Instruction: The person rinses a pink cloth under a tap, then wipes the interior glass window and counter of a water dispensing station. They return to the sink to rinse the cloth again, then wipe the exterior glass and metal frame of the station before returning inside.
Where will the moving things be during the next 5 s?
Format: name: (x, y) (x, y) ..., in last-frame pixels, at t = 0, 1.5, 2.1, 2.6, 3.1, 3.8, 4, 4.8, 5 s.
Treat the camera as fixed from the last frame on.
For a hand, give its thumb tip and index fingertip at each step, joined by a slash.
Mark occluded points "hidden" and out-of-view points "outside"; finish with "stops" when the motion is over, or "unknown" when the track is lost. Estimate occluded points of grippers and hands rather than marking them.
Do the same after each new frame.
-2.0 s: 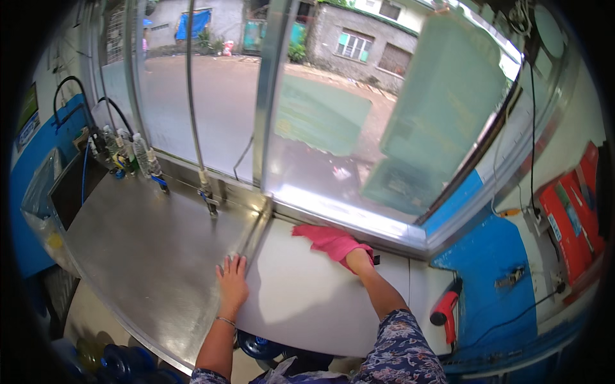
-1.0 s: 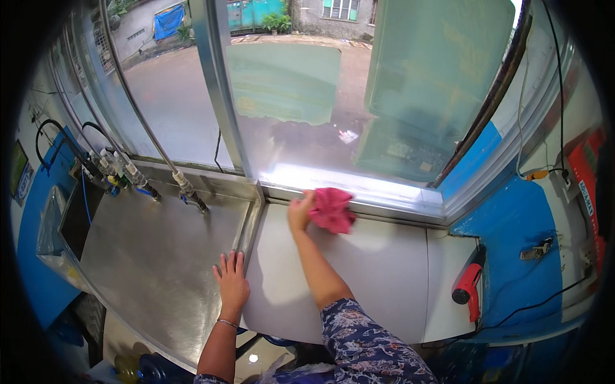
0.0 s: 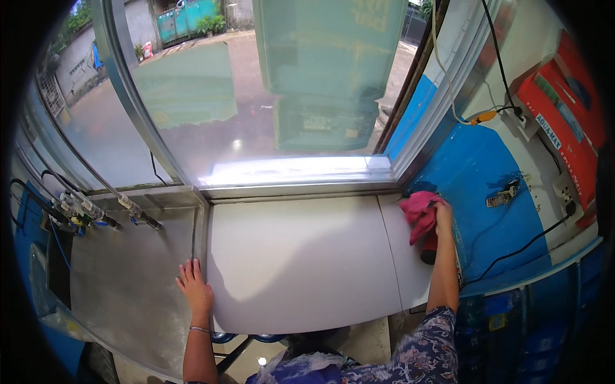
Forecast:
pink cloth: (421, 215) hidden (194, 309) (182, 294) (160, 292) (89, 185) hidden (111, 22) outside
right hand: (429, 201)/(425, 199) (430, 310)/(431, 305) (191, 297)/(191, 283) (180, 301)/(175, 289) (158, 289)/(156, 272) (85, 173)/(87, 169) unknown

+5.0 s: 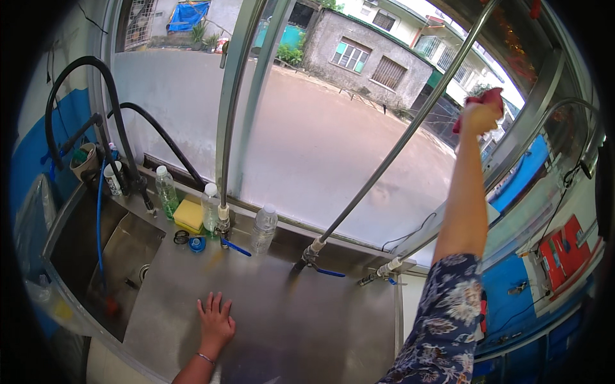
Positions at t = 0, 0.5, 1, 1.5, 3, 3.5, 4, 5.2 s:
pink cloth: (483, 105) (361, 121) (299, 120) (485, 100) (336, 168) (459, 150) (339, 209) (351, 135)
right hand: (472, 101)/(479, 103) (379, 132)/(376, 121) (303, 127)/(297, 118) (472, 111)/(476, 96) (341, 165)/(339, 163) (467, 151)/(470, 149) (340, 204)/(335, 200) (344, 148)/(353, 136)

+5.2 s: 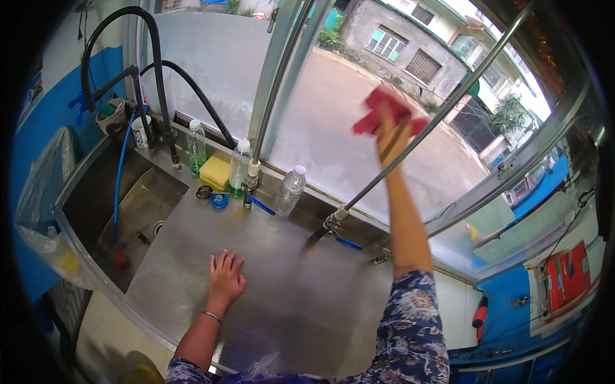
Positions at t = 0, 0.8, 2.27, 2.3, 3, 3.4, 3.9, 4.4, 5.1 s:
pink cloth: (386, 113) (374, 73) (434, 18) (432, 15) (451, 2) (308, 82) outside (289, 140) (324, 127)
left hand: (240, 277)/(241, 261) (240, 278)/(241, 260) (207, 257)/(203, 237) stops
right hand: (378, 124)/(388, 114) (375, 82)/(366, 63) (437, 7)/(455, 1) (421, 8)/(438, 2) outside (303, 92)/(293, 77) outside (290, 148)/(289, 147) (326, 137)/(313, 125)

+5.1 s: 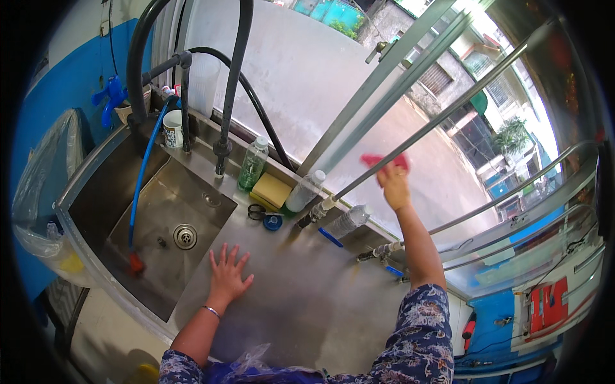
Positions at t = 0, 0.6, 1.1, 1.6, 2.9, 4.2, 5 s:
pink cloth: (386, 163) (462, 126) (490, 147) (357, 145) (373, 191) (350, 318) (379, 355)
clear plastic bottle with white cap: (347, 223) (347, 223) (347, 223) (347, 223) (347, 223) (369, 238) (342, 212)
left hand: (251, 277)/(247, 255) (250, 278)/(246, 254) (249, 277)/(245, 255) (251, 278)/(246, 255) (251, 276)/(245, 253) (349, 242)/(357, 220) (336, 226)/(322, 212)
right hand: (386, 173)/(377, 160) (464, 133)/(476, 123) (486, 144)/(502, 146) (352, 161)/(346, 140) (373, 203)/(369, 205) (342, 322)/(347, 312) (364, 355)/(378, 346)

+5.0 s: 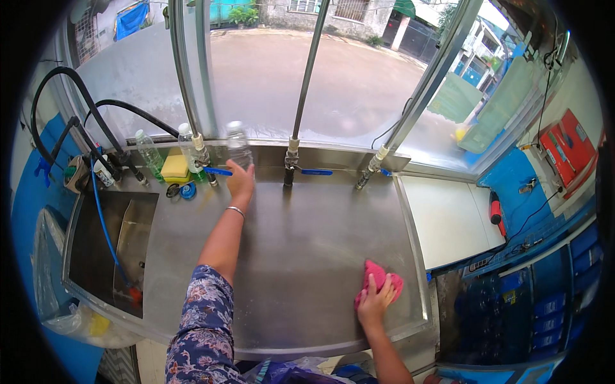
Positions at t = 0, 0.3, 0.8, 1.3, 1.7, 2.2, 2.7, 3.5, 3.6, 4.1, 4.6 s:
pink cloth: (380, 284) (327, 295) (279, 291) (162, 233) (118, 245) (83, 199) (106, 223) (85, 229) (85, 232) (81, 216) (85, 221)
blue plastic tap handle: (43, 167) (43, 167) (43, 167) (50, 154) (63, 153) (50, 153) stops
left hand: (254, 166)/(233, 161) (250, 166)/(228, 159) (114, 223)/(109, 210) (50, 156)/(50, 137) (70, 141)/(68, 124) (79, 209)/(78, 204) (84, 201)/(86, 204) (77, 194)/(82, 186) (79, 203)/(84, 194) (81, 198)/(83, 200) (79, 205)/(80, 205)
right hand: (363, 290)/(372, 273) (309, 311)/(312, 291) (257, 305)/(262, 285) (157, 246)/(152, 235) (118, 237)/(117, 235) (86, 190)/(87, 190) (111, 203)/(115, 197) (77, 200)/(77, 196) (73, 196)/(74, 191) (74, 190)/(76, 188) (80, 202)/(81, 197)

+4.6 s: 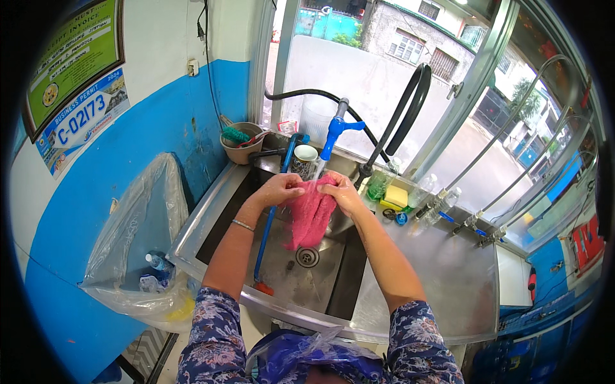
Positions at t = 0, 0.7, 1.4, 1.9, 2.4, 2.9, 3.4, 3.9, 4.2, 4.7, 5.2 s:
pink cloth: (309, 211) (303, 200) (304, 213) (302, 220) (300, 185) (298, 169) (292, 168) (297, 171) (289, 169) (298, 171) (286, 195)
left hand: (305, 191)/(299, 190) (323, 213)/(306, 184) (322, 206)/(318, 188) (319, 198)/(315, 198) (313, 180)/(307, 178) (306, 174)/(298, 176) (302, 172)/(296, 174) (305, 176)/(300, 180) (301, 171)/(298, 178) (307, 176)/(300, 182) (298, 199)/(292, 196)
right hand: (314, 190)/(315, 184) (314, 161)/(307, 166) (309, 155)/(309, 168) (313, 154)/(308, 174) (319, 186)/(304, 192) (306, 175)/(297, 180) (300, 173)/(290, 177) (307, 171)/(300, 174) (304, 172)/(297, 176) (306, 175)/(297, 179) (338, 142)/(355, 122)

